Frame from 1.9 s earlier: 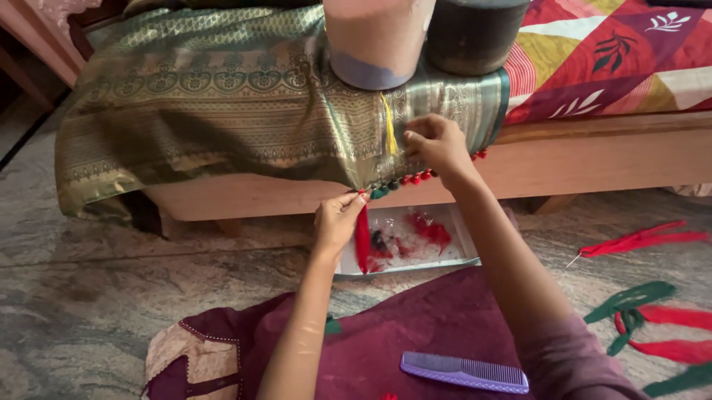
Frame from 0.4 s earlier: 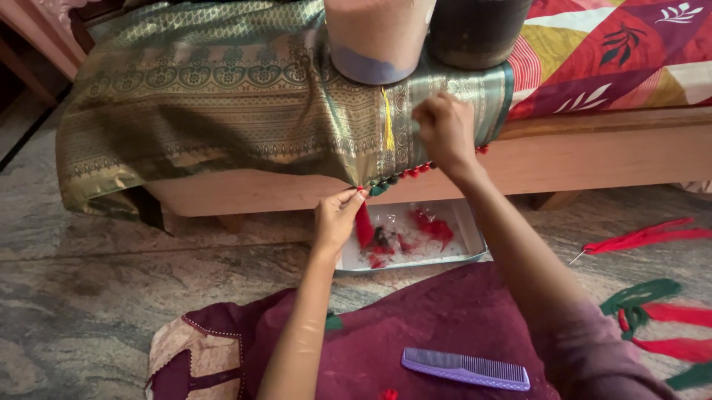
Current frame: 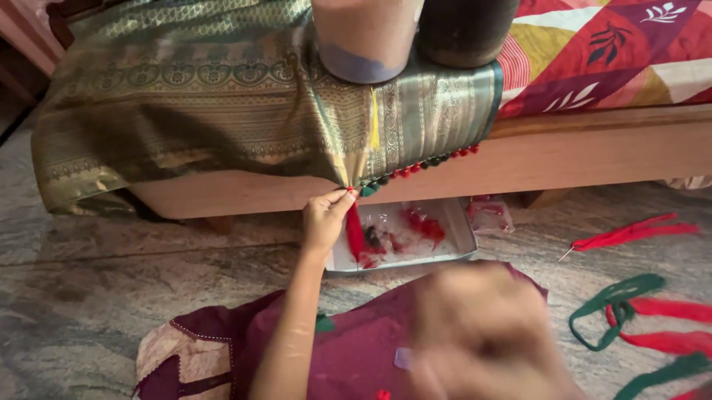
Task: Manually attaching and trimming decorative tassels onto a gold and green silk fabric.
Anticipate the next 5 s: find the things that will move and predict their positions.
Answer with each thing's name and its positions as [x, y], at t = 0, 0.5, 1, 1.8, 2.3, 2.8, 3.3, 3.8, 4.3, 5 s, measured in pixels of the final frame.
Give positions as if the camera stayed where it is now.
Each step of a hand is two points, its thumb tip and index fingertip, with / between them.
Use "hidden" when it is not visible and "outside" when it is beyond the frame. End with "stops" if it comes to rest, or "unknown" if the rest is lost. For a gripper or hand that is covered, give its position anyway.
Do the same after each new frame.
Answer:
short gold thread: hidden hidden hidden hidden hidden hidden outside hidden hidden [361, 192]

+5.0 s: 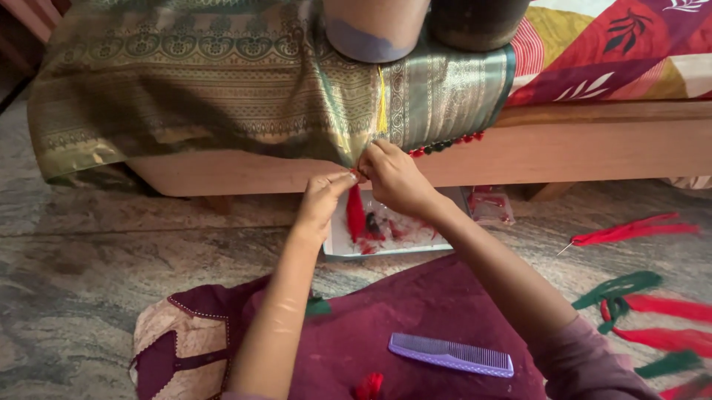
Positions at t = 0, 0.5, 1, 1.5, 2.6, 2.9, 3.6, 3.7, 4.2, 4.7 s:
short gold thread: [359, 176] [337, 172] hidden hidden hidden [354, 170] hidden hidden hidden [359, 174]
left hand: [354, 177]/[365, 177] [351, 181]/[353, 182] [351, 176]/[345, 176] [349, 175]/[350, 175] [348, 176]/[346, 175] [353, 175]/[356, 177] [350, 176]/[350, 175] [350, 176]/[349, 176] [355, 175]/[352, 174] [354, 177]/[356, 177]
right hand: [367, 166]/[367, 165] [368, 145]/[365, 146] [331, 160]/[338, 158] [357, 184]/[353, 175] [353, 170]/[347, 166] [358, 178]/[357, 171] [331, 154]/[336, 152] [332, 156]/[338, 153] [348, 166]/[345, 161] [366, 182]/[363, 176]

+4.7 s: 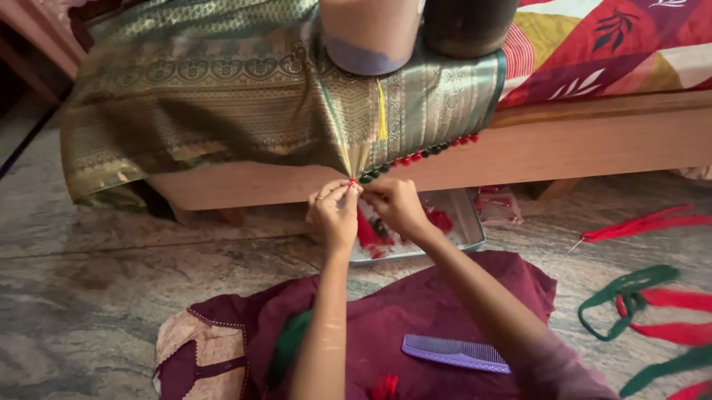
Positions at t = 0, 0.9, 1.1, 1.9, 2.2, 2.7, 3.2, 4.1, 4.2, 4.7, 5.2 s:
long red thread bundle with needle: [365, 228] [364, 220] [363, 218] [360, 208] stops
short gold thread: [358, 184] [358, 169] [355, 175] [355, 171] stops
left hand: [353, 188]/[355, 188] [356, 182]/[356, 183] [354, 182]/[353, 182] [345, 170]/[346, 167] [353, 169]/[355, 165] [356, 172]/[352, 172] [350, 169]/[353, 172] [355, 172]/[354, 167] [352, 169]/[351, 163] stops
right hand: [365, 193]/[362, 186] [364, 167]/[363, 167] [365, 173]/[361, 175] [365, 166]/[362, 167] [366, 172]/[367, 171] [366, 173]/[362, 166] [363, 175]/[363, 173] [366, 168]/[367, 165] [364, 166]/[364, 160] [362, 162]/[358, 157] [362, 172]/[361, 169]

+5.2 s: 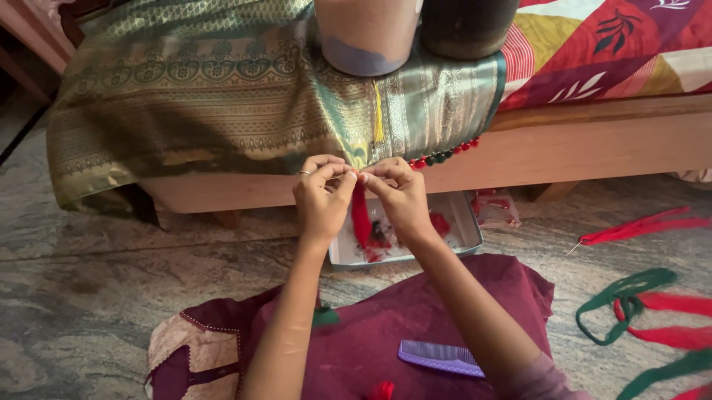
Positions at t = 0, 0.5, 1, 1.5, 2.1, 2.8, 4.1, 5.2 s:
gold and green silk fabric: [255, 96] [257, 98] [259, 98] [255, 88] [277, 95] stops
long red thread bundle with needle: [360, 216] [368, 211] [370, 214] [358, 208] [351, 205] [358, 193] [359, 210] [356, 197]
black-handled scissors: hidden hidden hidden outside outside [467, 398] [436, 252] [434, 257]
short gold thread: [358, 173] [359, 170] [367, 153] [347, 169] [345, 173] [345, 166] [342, 171] [336, 169]
left hand: [351, 171]/[351, 170] [346, 164]/[355, 180] [357, 153]/[359, 176] [331, 165]/[342, 162] [347, 181]/[347, 181] [342, 170]/[343, 173] [335, 176]/[334, 179] [336, 180]/[334, 176]
right hand: [362, 179]/[361, 176] [382, 165]/[383, 165] [372, 163]/[374, 165] [369, 171]/[370, 171] [369, 253]/[366, 247] outside/[482, 389] [439, 268]/[446, 274] [438, 275]/[450, 279]

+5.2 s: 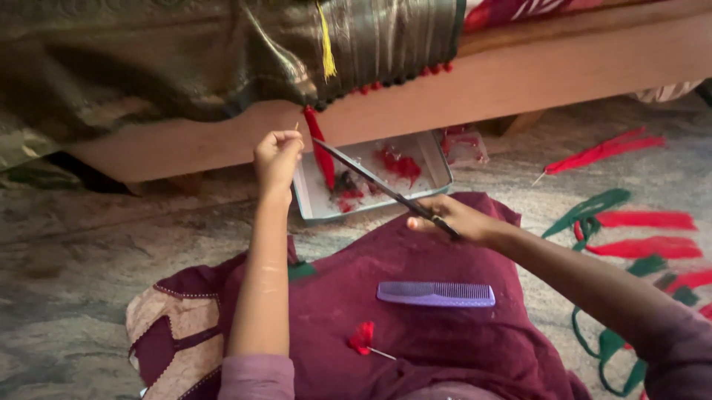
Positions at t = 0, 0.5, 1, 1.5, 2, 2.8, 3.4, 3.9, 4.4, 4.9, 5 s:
gold and green silk fabric: [206, 42] [211, 50] [212, 39] [211, 36] [213, 40] [215, 41] [200, 52] [200, 52] [200, 52] [181, 46] [180, 46]
long red thread bundle with needle: [323, 156] [323, 165] [323, 177] [320, 187] [320, 175] [322, 176] [306, 197] [332, 205] [417, 245] stops
black-handled scissors: [398, 199] [412, 189] [415, 154] [395, 131] [394, 134] [397, 139] [430, 357] hidden hidden hidden hidden
left hand: [299, 139]/[296, 135] [310, 128]/[315, 127] [317, 137]/[329, 143] [316, 139]/[331, 142] [319, 143]/[332, 145] [320, 143]/[329, 147] [305, 167]/[315, 167] [312, 174]/[322, 174] [303, 158]/[292, 156] [303, 137]/[308, 137] [305, 140]/[310, 141]
right hand: [410, 224]/[424, 228] [433, 220]/[445, 224] [446, 190]/[465, 171] [430, 169]/[457, 146] [430, 167]/[454, 145] [434, 167]/[446, 155] [482, 370]/[478, 339] [368, 246]/[362, 239] [469, 274]/[453, 261] [365, 157]/[357, 157] [354, 145]/[344, 145]

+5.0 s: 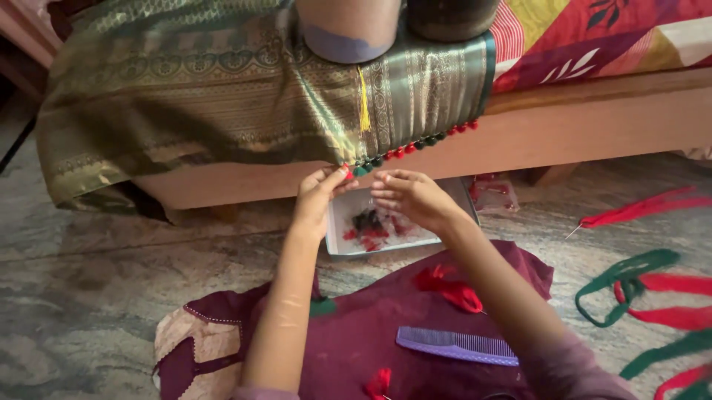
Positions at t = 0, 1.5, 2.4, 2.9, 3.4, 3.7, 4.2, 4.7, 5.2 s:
gold and green silk fabric: [244, 86] [252, 87] [259, 86] [258, 86] [258, 84] [271, 79] [299, 95] [282, 91] [255, 88]
long red thread bundle with needle: [451, 289] [451, 289] [451, 289] [451, 289] [451, 289] [451, 289] [451, 289] [455, 284] [377, 232]
left hand: [341, 170]/[345, 171] [364, 166]/[368, 167] [325, 156]/[368, 157] [357, 170]/[358, 168] [340, 166]/[346, 164] [349, 165]/[348, 163] [352, 162]/[348, 162] [335, 161]/[333, 165] [338, 167]/[338, 171]
right hand: [388, 177]/[377, 177] [411, 151]/[401, 155] [437, 139]/[434, 142] [436, 141]/[433, 144] [435, 142]/[430, 145] [443, 163]/[436, 161] [500, 279]/[504, 280] [484, 318]/[486, 314] [366, 204]/[365, 198]

